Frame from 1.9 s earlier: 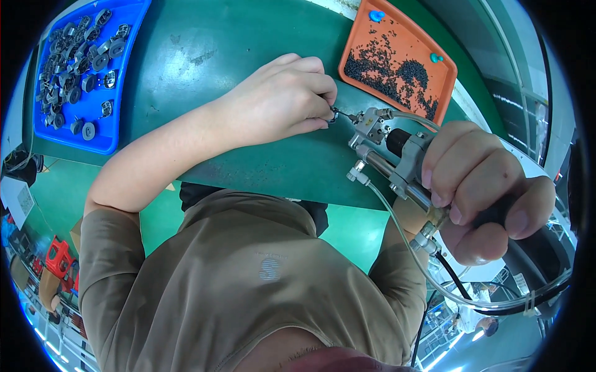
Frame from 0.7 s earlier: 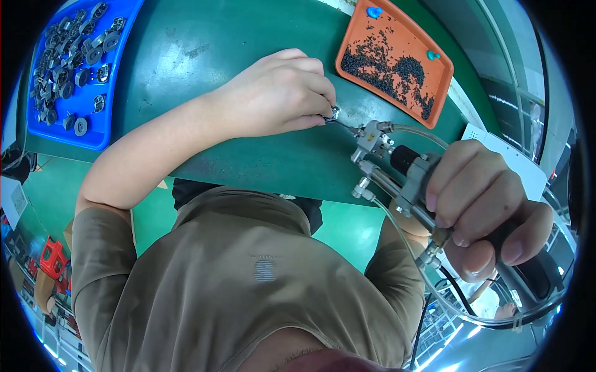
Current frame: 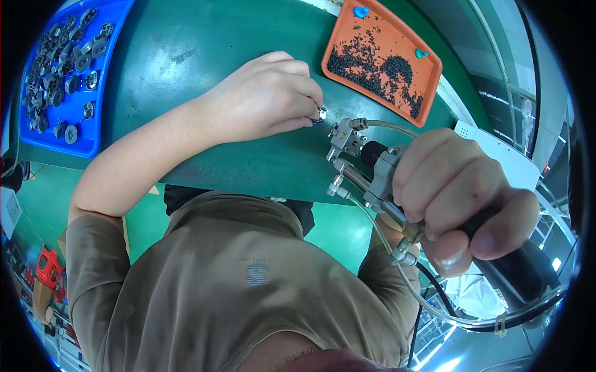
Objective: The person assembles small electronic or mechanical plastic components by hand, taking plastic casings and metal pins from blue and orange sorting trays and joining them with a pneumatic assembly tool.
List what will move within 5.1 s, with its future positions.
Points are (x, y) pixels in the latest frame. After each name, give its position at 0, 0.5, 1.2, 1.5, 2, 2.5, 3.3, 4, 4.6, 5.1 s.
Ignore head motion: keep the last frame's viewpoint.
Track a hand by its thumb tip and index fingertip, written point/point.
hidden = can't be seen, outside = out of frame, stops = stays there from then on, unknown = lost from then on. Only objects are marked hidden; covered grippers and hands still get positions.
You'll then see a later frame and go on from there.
pneumatic screwdriver with hoses: (404, 179) (453, 244) (474, 217) (491, 200) (475, 174) (439, 180) (417, 167) (413, 170) (405, 155) (444, 197)
small round grey component: (319, 114) (293, 83) hidden hidden hidden hidden hidden hidden hidden hidden
small round grey component: hidden hidden hidden hidden (194, 16) (313, 112) stops
left hand: (301, 124)/(306, 115) (271, 94)/(269, 90) unknown
right hand: (436, 274)/(481, 249) (478, 300)/(503, 271) (479, 282)/(513, 258) (477, 289)/(522, 264) (514, 256)/(544, 229) (484, 264)/(512, 237) (462, 273)/(499, 241) (453, 280)/(489, 251) (465, 246)/(492, 238) (498, 264)/(530, 252)

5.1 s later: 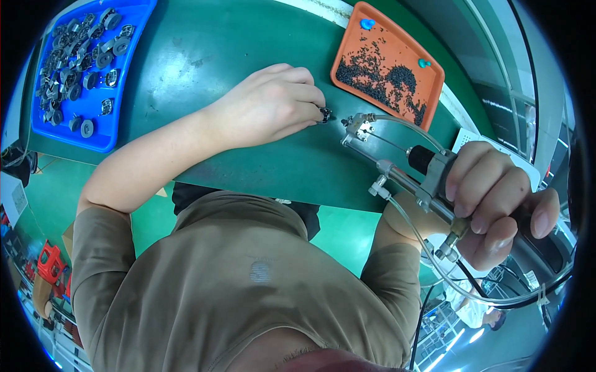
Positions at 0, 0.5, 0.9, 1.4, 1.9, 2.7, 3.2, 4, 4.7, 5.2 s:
pneumatic screwdriver with hoses: (445, 184) (431, 175) (413, 178) (413, 186) (407, 176) (405, 177) (461, 236) (466, 191) (473, 221) (474, 234)
small round grey component: (324, 114) (327, 117) (324, 115) (326, 116) (324, 117) (335, 121) (176, 24) hidden hidden hidden
left hand: (307, 124)/(315, 117) (308, 123)/(317, 115) (308, 128)/(316, 119) (310, 128)/(312, 119) (305, 126)/(314, 116) (311, 132)/(315, 127) (159, 50)/(160, 43) unknown
right hand: (498, 246)/(528, 229) (493, 251)/(515, 229) (470, 280)/(501, 249) (462, 295)/(492, 265) (465, 281)/(498, 249) (430, 243)/(479, 219) (484, 289)/(510, 267) (476, 263)/(513, 243) (470, 287)/(510, 255) (469, 272)/(508, 246)

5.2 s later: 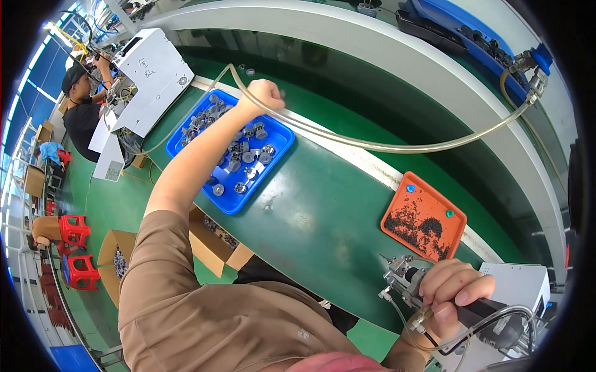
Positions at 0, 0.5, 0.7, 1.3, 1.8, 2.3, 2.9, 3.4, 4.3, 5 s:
pneumatic screwdriver with hoses: (428, 286) (424, 281) (423, 280) (421, 274) (407, 265) (400, 262) (397, 261) (394, 257) (390, 265) (384, 265)
small round grey component: (281, 94) (337, 211) (348, 221) (364, 239) (363, 247) stops
small round grey component: hidden (339, 194) (348, 205) stops
left hand: (278, 102)/(273, 99) (333, 218)/(330, 211) (338, 225)/(340, 216) (352, 243)/(354, 236) (350, 250)/(356, 246) (352, 252)/(358, 248) stops
right hand: (430, 311)/(461, 295) (439, 311)/(472, 292) (446, 314)/(470, 294) (449, 313)/(465, 290) (430, 310)/(445, 284) (424, 304)/(436, 277) (420, 305)/(430, 278) (418, 269)/(433, 257) (411, 310)/(425, 283) (400, 313)/(415, 284)

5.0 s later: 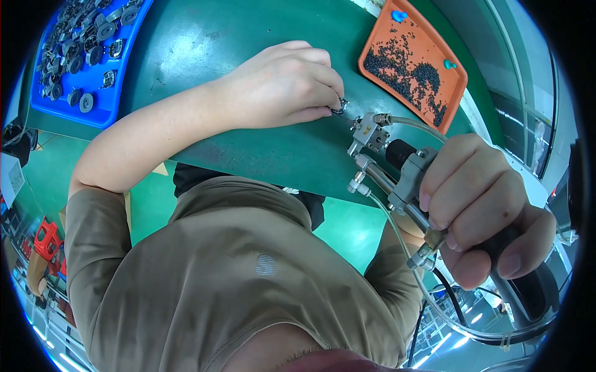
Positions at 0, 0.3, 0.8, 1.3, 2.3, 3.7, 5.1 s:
pneumatic screwdriver with hoses: (421, 180) (418, 175) (468, 228) (503, 240) (500, 216) (480, 203) (449, 175)
small round grey component: (340, 106) (339, 106) (346, 111) (343, 61) hidden hidden hidden
small round grey component: hidden hidden hidden (299, 91) (328, 100) (330, 102) (335, 112)
left hand: (322, 113)/(327, 105) (322, 112)/(326, 105) (329, 121)/(332, 114) (326, 73)/(335, 64) (308, 111)/(340, 104) (311, 103)/(327, 90) (321, 120)/(324, 112)
right hand: (456, 304)/(502, 275) (459, 299)/(503, 265) (481, 270)/(519, 249) (512, 292)/(535, 277) (522, 288)/(554, 269) (505, 303)/(533, 281) (497, 215)/(527, 203)

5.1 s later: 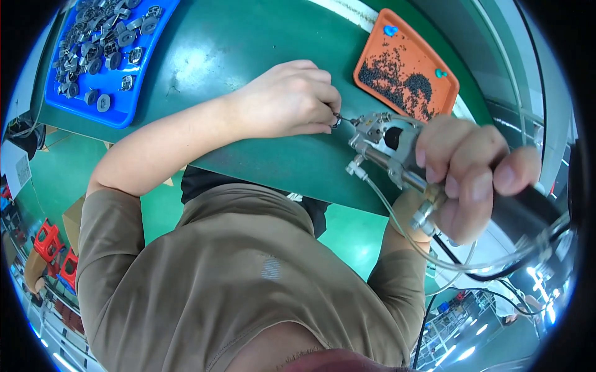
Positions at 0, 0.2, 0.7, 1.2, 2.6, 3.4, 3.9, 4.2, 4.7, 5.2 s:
pneumatic screwdriver with hoses: (428, 160) (466, 197) (449, 179) (456, 213) (425, 175) (435, 187) (484, 239) (494, 238) (500, 231) (488, 240)
left hand: (322, 128)/(324, 121) (319, 128)/(326, 120) (322, 128)/(330, 121) (335, 127)/(340, 117) (325, 127)/(330, 120) (328, 136)/(323, 126) (122, 30)/(118, 23) outside outside (291, 46)/(291, 32)
right hand: (477, 192)/(504, 177) (518, 274)/(538, 262) (510, 249)/(532, 227) (486, 318)/(514, 298) (476, 266)/(509, 237) (413, 195)/(464, 187) (496, 283)/(527, 250) (491, 267)/(531, 247) (504, 248)/(531, 238) (497, 263)/(529, 243)

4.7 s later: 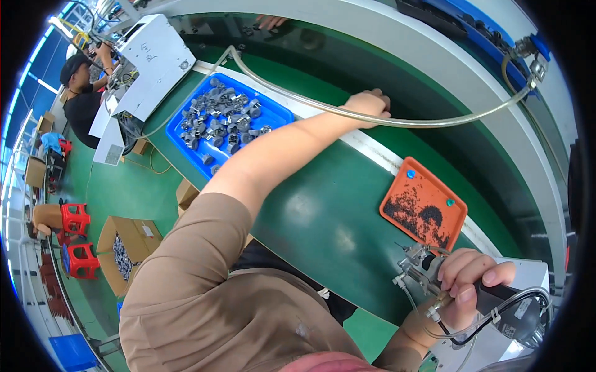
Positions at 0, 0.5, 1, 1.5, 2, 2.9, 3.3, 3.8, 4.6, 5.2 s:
pneumatic screwdriver with hoses: (451, 277) (432, 278) (421, 261) (417, 261) (415, 258) (408, 259) (407, 258) (406, 258) (415, 261) (409, 253)
round grey plastic casing: (331, 201) (331, 201) (331, 201) (331, 201) (331, 201) (331, 201) (331, 201) (331, 202) (339, 205) (362, 234)
small metal pin insert: (347, 122) (340, 151) (332, 179) (321, 191) (333, 197) (332, 195) (332, 198) (333, 199) (335, 201) hidden
left hand: (387, 116)/(384, 110) (341, 183)/(342, 174) (320, 187)/(329, 182) (318, 188)/(321, 182) (328, 198)/(329, 193) (332, 198)/(330, 194) (331, 199)/(331, 194) (332, 200)/(332, 195) (328, 211)/(333, 207) (354, 242)/(356, 236)
right hand: (456, 288)/(488, 277) (443, 290)/(476, 276) (436, 287)/(473, 269) (441, 288)/(465, 268) (440, 292)/(461, 268) (436, 296)/(454, 270) (434, 299)/(452, 273) (432, 300)/(451, 272) (443, 312)/(464, 280) (438, 293)/(452, 262)

